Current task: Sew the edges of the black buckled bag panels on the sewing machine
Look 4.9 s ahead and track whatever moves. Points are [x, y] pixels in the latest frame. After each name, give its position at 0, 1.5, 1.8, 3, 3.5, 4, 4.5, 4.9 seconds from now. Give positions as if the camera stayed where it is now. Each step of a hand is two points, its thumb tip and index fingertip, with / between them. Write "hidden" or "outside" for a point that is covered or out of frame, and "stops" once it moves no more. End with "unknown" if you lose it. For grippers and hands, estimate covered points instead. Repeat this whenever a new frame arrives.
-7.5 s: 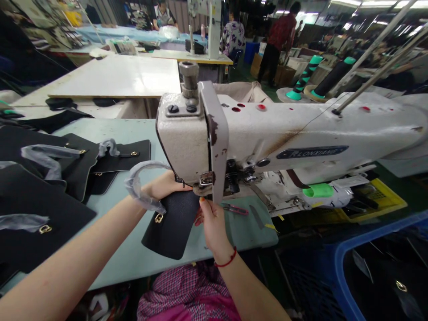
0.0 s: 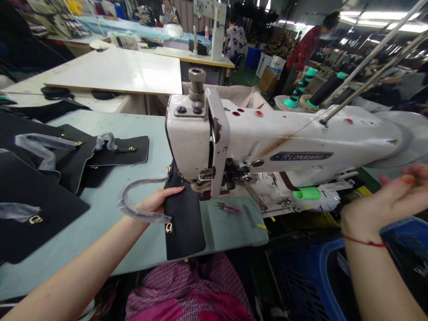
black buckled bag panel with plastic-wrapped handle: [183, 207] [184, 203] [185, 202] [192, 204] stops
left hand: [184, 191]/[188, 190] [185, 187]/[188, 185] [186, 188]/[188, 185] [191, 199]/[190, 191] stops

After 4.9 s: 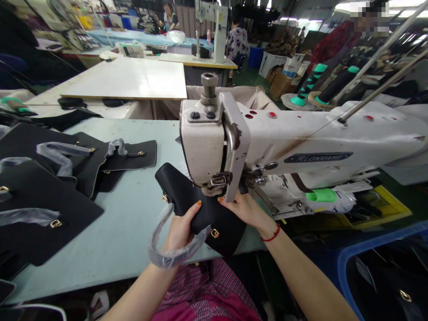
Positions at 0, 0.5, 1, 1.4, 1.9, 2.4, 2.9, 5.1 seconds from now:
black buckled bag panel with plastic-wrapped handle: [201, 208] [200, 206] [194, 202] [186, 208] [193, 206] [192, 206] [192, 205] [182, 191]
right hand: [220, 199]/[227, 208] [216, 198]/[222, 213] [211, 198]/[208, 209] [210, 220]/[208, 229] [210, 230]/[202, 225] [213, 223]/[209, 239] [214, 221]/[207, 236] [211, 201]/[207, 213]

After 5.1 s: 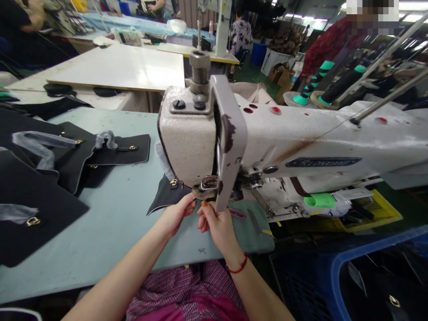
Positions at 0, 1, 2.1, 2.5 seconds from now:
black buckled bag panel with plastic-wrapped handle: [173, 191] [165, 188] [164, 209] [164, 213]
left hand: [197, 194]/[188, 207] [195, 193]/[195, 200] [158, 233]/[161, 200] [177, 225]/[188, 192]
right hand: [204, 203]/[199, 216] [200, 225]/[194, 241] [191, 202]/[190, 217] [194, 204]/[198, 221]

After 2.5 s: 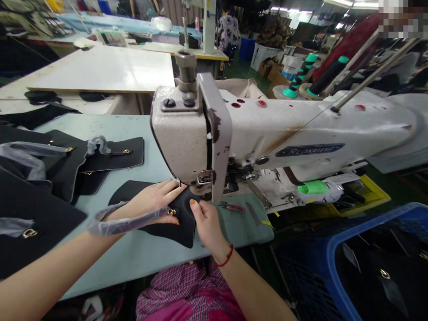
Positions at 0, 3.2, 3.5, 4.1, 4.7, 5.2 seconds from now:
black buckled bag panel with plastic-wrapped handle: [164, 212] [156, 200] [141, 206] stops
left hand: [178, 223]/[186, 190] [181, 176]/[174, 184] [170, 207]/[170, 209] [194, 196]/[189, 213] [195, 192]/[194, 206] [195, 193]/[192, 205]
right hand: [193, 201]/[199, 217] [198, 193]/[192, 207] [198, 192]/[193, 208] [201, 194]/[199, 211] [200, 191]/[197, 206] [211, 192]/[199, 204]

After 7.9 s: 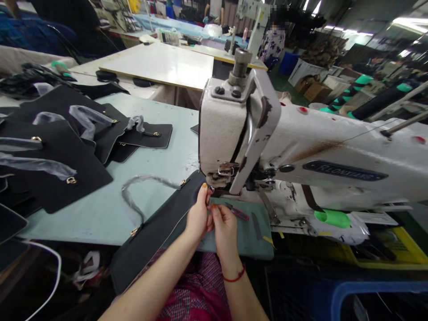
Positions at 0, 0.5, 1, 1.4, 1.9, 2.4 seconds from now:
black buckled bag panel with plastic-wrapped handle: [159, 230] [187, 190] [157, 227] [159, 233] [165, 243] [186, 253]
left hand: [205, 186]/[213, 200] [186, 207]/[192, 200] [213, 187]/[222, 181] [212, 186]/[223, 178] [210, 188]/[217, 183] [214, 186]/[219, 181]
right hand: [213, 205]/[209, 217] [206, 189]/[197, 205] [202, 190]/[201, 204] [204, 190]/[206, 207] [204, 192]/[206, 207] [206, 194]/[210, 208]

